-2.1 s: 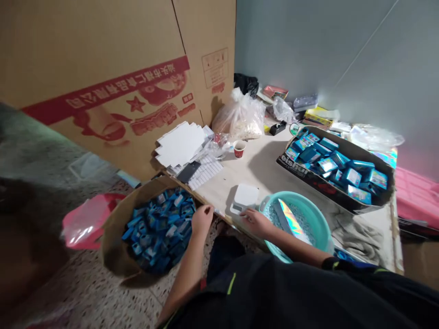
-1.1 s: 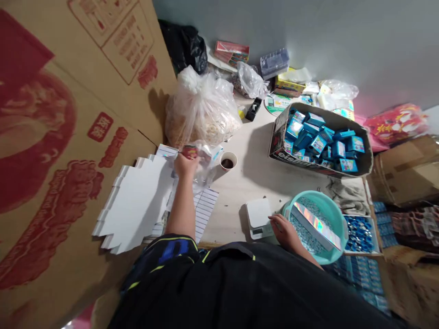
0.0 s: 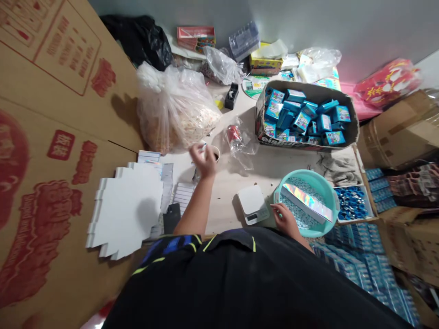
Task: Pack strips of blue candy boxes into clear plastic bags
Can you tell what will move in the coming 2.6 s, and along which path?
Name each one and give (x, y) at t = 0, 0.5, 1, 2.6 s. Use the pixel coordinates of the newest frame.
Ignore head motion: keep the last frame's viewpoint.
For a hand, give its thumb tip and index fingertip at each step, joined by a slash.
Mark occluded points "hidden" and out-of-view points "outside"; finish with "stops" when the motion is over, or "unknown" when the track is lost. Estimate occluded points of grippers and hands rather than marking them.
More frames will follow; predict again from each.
stack of flat white and turquoise candy cartons: (128, 209) (128, 209) (128, 210) (91, 122)
left hand: (208, 147)/(204, 143) (197, 175)/(186, 167) (174, 173)/(177, 176) unknown
right hand: (273, 210)/(269, 208) (264, 211)/(260, 208) (269, 210)/(265, 207) (277, 199)/(305, 148)

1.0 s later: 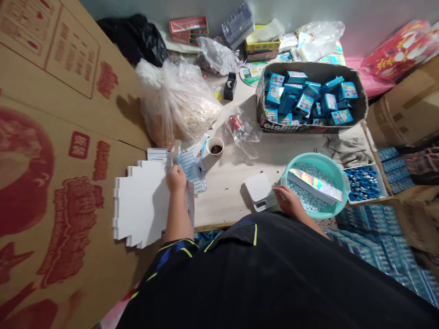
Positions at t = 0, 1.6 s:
stack of flat white and turquoise candy cartons: (143, 203) (99, 115)
left hand: (180, 166)/(184, 169) outside/(36, 247)
right hand: (276, 193)/(271, 191) (279, 172)/(303, 117)

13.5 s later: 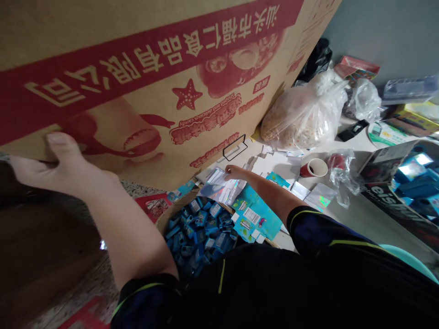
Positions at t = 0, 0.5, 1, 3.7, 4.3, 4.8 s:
large flattened cardboard box with red print: (171, 78) (165, 82) (170, 86) (163, 35) stops
plastic pack of striped label sheets: (223, 187) (236, 193) (321, 174) hidden hidden hidden
left hand: (42, 157)/(4, 146) (74, 127)/(45, 127) (101, 141)/(61, 139) (264, 211)/(249, 221) (243, 218)/(236, 228) (244, 262)/(239, 276)
right hand: (226, 180)/(224, 173) (250, 190)/(247, 189) (332, 189)/(338, 185) unknown

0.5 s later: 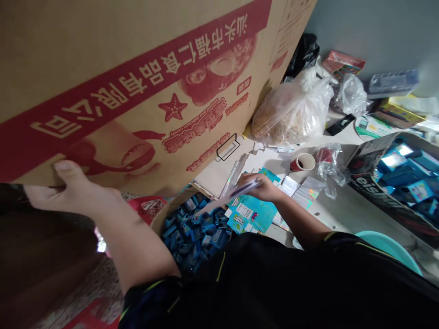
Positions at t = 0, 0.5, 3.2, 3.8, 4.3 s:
large flattened cardboard box with red print: (154, 87) (159, 91) (149, 41) stops
plastic pack of striped label sheets: (228, 196) (304, 175) hidden outside hidden
left hand: (72, 146)/(43, 147) (98, 156)/(59, 158) (255, 210)/(242, 219) (238, 215)/(231, 225) (241, 255)/(236, 267)
right hand: (240, 193)/(238, 192) (313, 188)/(319, 184) unknown

